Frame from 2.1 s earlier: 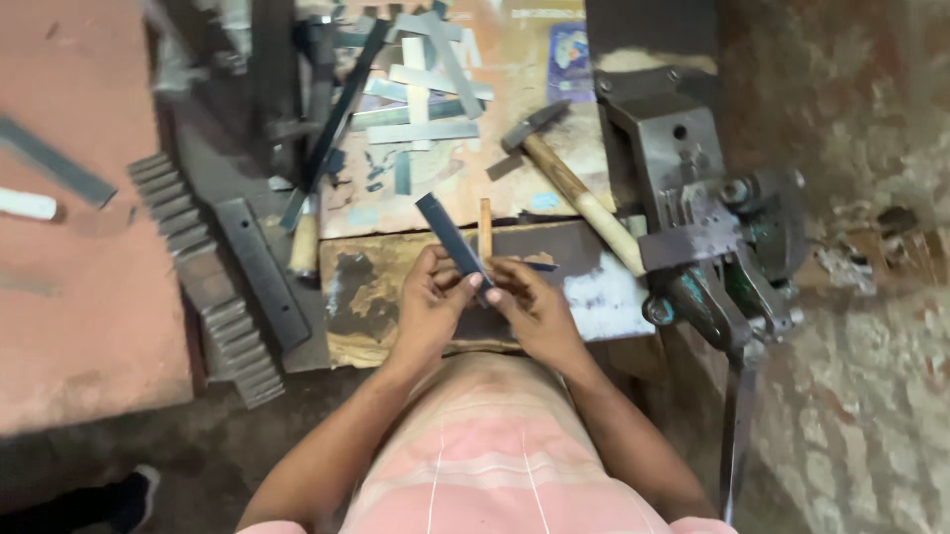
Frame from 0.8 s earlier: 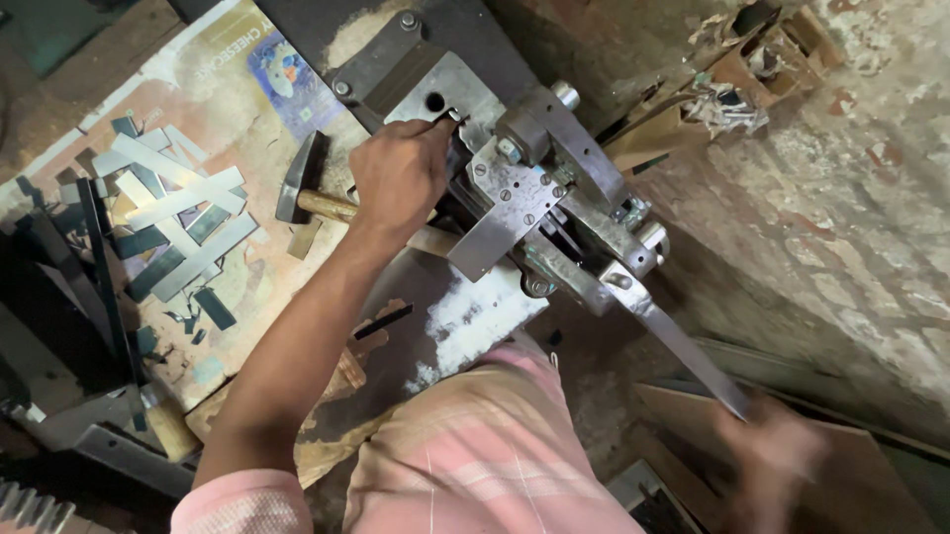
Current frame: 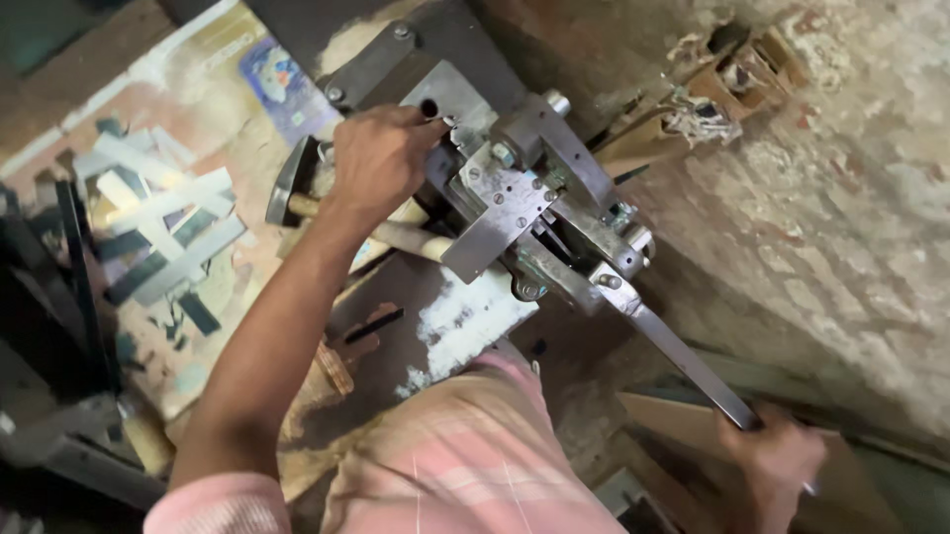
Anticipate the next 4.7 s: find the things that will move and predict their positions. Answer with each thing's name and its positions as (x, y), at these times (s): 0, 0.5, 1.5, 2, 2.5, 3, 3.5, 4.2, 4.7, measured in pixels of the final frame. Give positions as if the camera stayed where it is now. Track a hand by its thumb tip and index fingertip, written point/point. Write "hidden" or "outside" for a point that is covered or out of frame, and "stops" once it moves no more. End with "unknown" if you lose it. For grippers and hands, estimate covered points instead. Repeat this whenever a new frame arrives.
bent dark steel strip: (436, 128) (423, 112) (266, 458) (301, 427) (317, 417) (290, 488) (288, 443) (418, 146) (433, 141)
wooden template with white face: (334, 369) (334, 369) (291, 380) (284, 442) (293, 462) (303, 486) (346, 466) (348, 384) (348, 384)
steel lever of bending machine: (690, 363) (661, 353) (537, 435) (537, 435) (537, 435) (537, 435) (537, 435) (645, 344) (687, 385)
left hand: (420, 140)/(445, 125) (418, 123)/(426, 107) (294, 473)/(280, 459) (317, 443)/(317, 428) (335, 433)/(333, 421) (292, 483)/(290, 449) (260, 433)/(257, 419) (430, 167)/(433, 148) (428, 154)/(437, 147)
right hand: (722, 404)/(754, 417) (670, 403)/(698, 398) (322, 368)/(296, 327) (288, 420)/(258, 360) (294, 460)/(258, 399) (299, 517)/(267, 450) (322, 463)/(325, 404) (643, 376)/(674, 373) (727, 438)/(762, 440)

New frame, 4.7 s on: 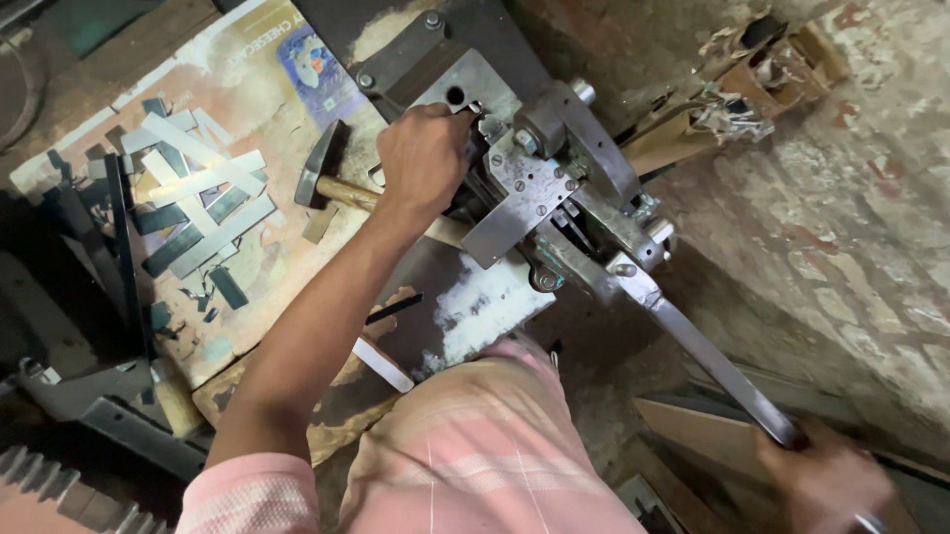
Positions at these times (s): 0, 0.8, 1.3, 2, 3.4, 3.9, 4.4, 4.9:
bent dark steel strip: (463, 117) (467, 113) (472, 99) (468, 118) (267, 415) (321, 400) (342, 418) (343, 401)
wooden template with white face: (378, 360) (378, 360) (378, 360) (378, 360) (371, 336) (350, 405) (361, 417) (361, 404)
steel lever of bending machine: (720, 371) (733, 383) (704, 366) (674, 345) (612, 400) stops
left hand: (458, 130)/(467, 124) (456, 129)/(474, 122) (460, 124)/(480, 119) (447, 146)/(459, 139) (248, 459)/(243, 441) (336, 449)/(296, 409) (316, 453)/(309, 420) (328, 437)/(309, 420)
right hand: (763, 426)/(801, 429) (767, 428)/(807, 453) (720, 404)/(749, 422) (687, 397)/(708, 383) (386, 333)/(354, 327) (386, 386)/(330, 410) (410, 416)/(345, 427) (398, 408)/(377, 360)

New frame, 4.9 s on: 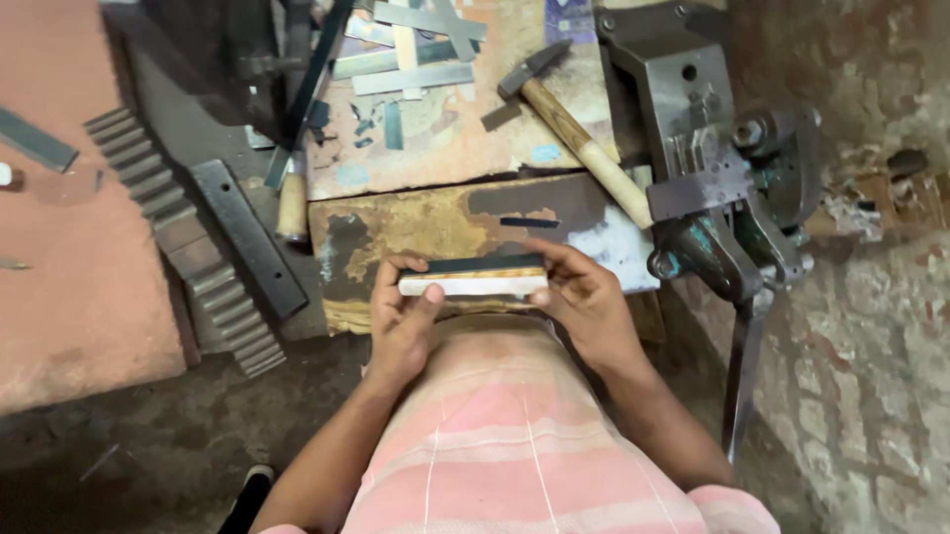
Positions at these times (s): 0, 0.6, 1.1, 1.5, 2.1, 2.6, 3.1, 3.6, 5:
bent dark steel strip: (475, 264) (501, 277) (510, 271) (439, 290) (179, 265) (196, 260) (205, 252) (337, 290) (451, 312)
wooden template with white face: (473, 282) (505, 294) (513, 286) (449, 304) (190, 272) (206, 267) (213, 260) (353, 319) (477, 316)
hammer with wooden handle: (582, 144) (582, 144) (582, 144) (582, 144) (555, 120) (347, 255) (335, 225) (559, 175) (574, 174)
left hand: (439, 288)/(424, 268) (502, 306)/(490, 270) (466, 311)/(467, 269) (409, 336)/(387, 273) (188, 282)/(158, 252) (204, 274)/(184, 251) (216, 281)/(200, 264) (334, 306)/(340, 253) (454, 292)/(453, 270)
right hand: (529, 292)/(526, 247) (533, 316)/(522, 257) (568, 275)/(563, 239) (496, 281)/(481, 250) (500, 76)/(514, 67) (295, 254)/(298, 231) (315, 236)/(298, 208) (485, 190)/(469, 165) (496, 269)/(482, 265)

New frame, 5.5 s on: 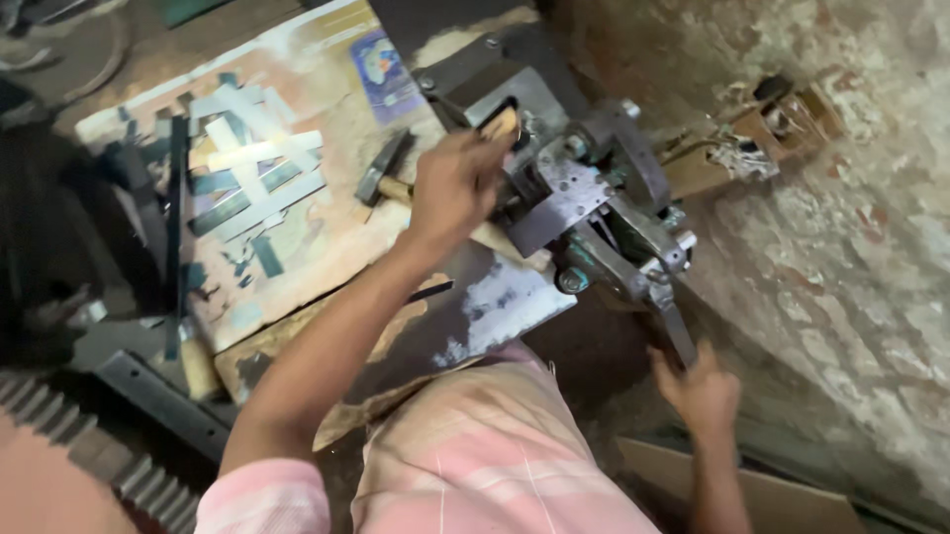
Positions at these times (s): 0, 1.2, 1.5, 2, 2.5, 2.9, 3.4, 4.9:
bent dark steel strip: (490, 125) (516, 193) (383, 327) outside outside outside outside (27, 413)
wooden template with white face: (497, 129) (534, 180) (406, 340) outside outside outside outside (58, 420)
hammer with wooden handle: (453, 218) (453, 218) (453, 218) (453, 218) (453, 218) (386, 178) (61, 341) (405, 164)
steel lever of bending machine: (677, 334) (672, 333) (610, 333) stops
left hand: (490, 164)/(509, 140) (507, 222)/(505, 203) (378, 339)/(371, 309) outside outside outside outside (93, 434)/outside
right hand: (671, 366)/(702, 367) (655, 328)/(661, 320) (410, 326)/(390, 274) (102, 261)/(74, 199) outside (332, 160)/(345, 134) outside (394, 247)/(386, 232)

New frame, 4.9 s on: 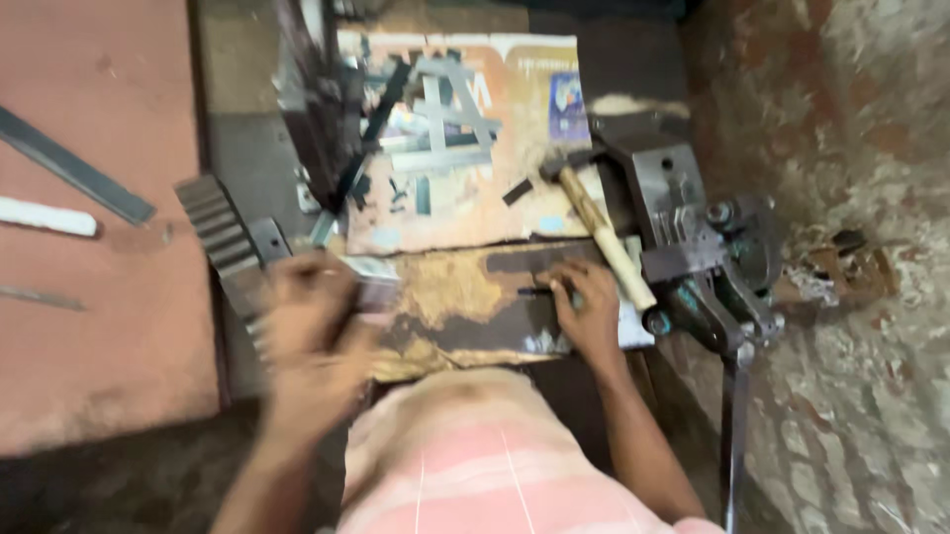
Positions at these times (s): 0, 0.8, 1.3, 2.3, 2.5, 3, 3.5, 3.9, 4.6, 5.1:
bent dark steel strip: (356, 282) (488, 325) (489, 323) (512, 351) (507, 349) (505, 341) (523, 363) (242, 355) (316, 356) (314, 356)
wooden template with white face: (371, 297) (489, 315) (495, 309) (500, 353) (497, 354) (500, 347) (517, 358) (250, 350) hidden hidden
hammer with wooden handle: (598, 227) (576, 366) (543, 374) (633, 320) (633, 320) (633, 320) (633, 320) (627, 305) (357, 302) (322, 313)
left hand: (370, 320)/(354, 271) (476, 345)/(466, 331) (473, 350)/(465, 335) (509, 350)/(516, 336) (496, 349)/(504, 326) (484, 341)/(495, 315) (498, 368)/(508, 337) (277, 352)/(285, 329) (352, 426)/(337, 363) (351, 407)/(332, 367)
right hand: (555, 285)/(557, 270) (564, 360)/(563, 365) (535, 382)/(547, 379) (529, 363)/(530, 328) (524, 355)/(533, 335) (528, 351)/(541, 331) (532, 367)/(534, 338) (607, 292)/(617, 279) (355, 307)/(354, 278) (330, 304)/(308, 280)

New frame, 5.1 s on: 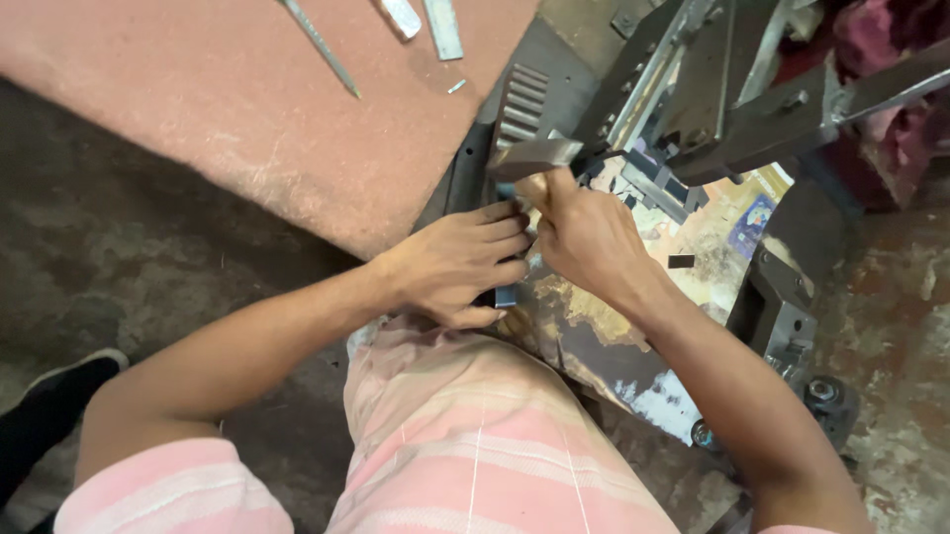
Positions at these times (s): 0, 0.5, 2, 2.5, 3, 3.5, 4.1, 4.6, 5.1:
bent dark steel strip: (506, 245) (505, 241) (649, 377) (608, 362) (616, 301) (859, 93) outside outside outside
wooden template with white face: hidden hidden (698, 388) (648, 384) (662, 365) (664, 334) stops
hammer with wooden handle: (561, 220) (664, 325) (749, 375) (749, 375) (749, 375) (707, 359) (894, 317) outside (768, 316)
left hand: (498, 314)/(515, 269) (482, 310)/(535, 272) (687, 377)/(698, 356) (607, 380)/(609, 363) (620, 316)/(611, 302) (849, 122)/(853, 104) outside outside outside
right hand: (552, 214)/(555, 177) (627, 298)/(634, 284) (656, 366)/(647, 346) (642, 357)/(637, 342) (621, 325)/(645, 297) (691, 325)/(701, 326) (883, 254)/(903, 263) outside (769, 244)/(777, 243)

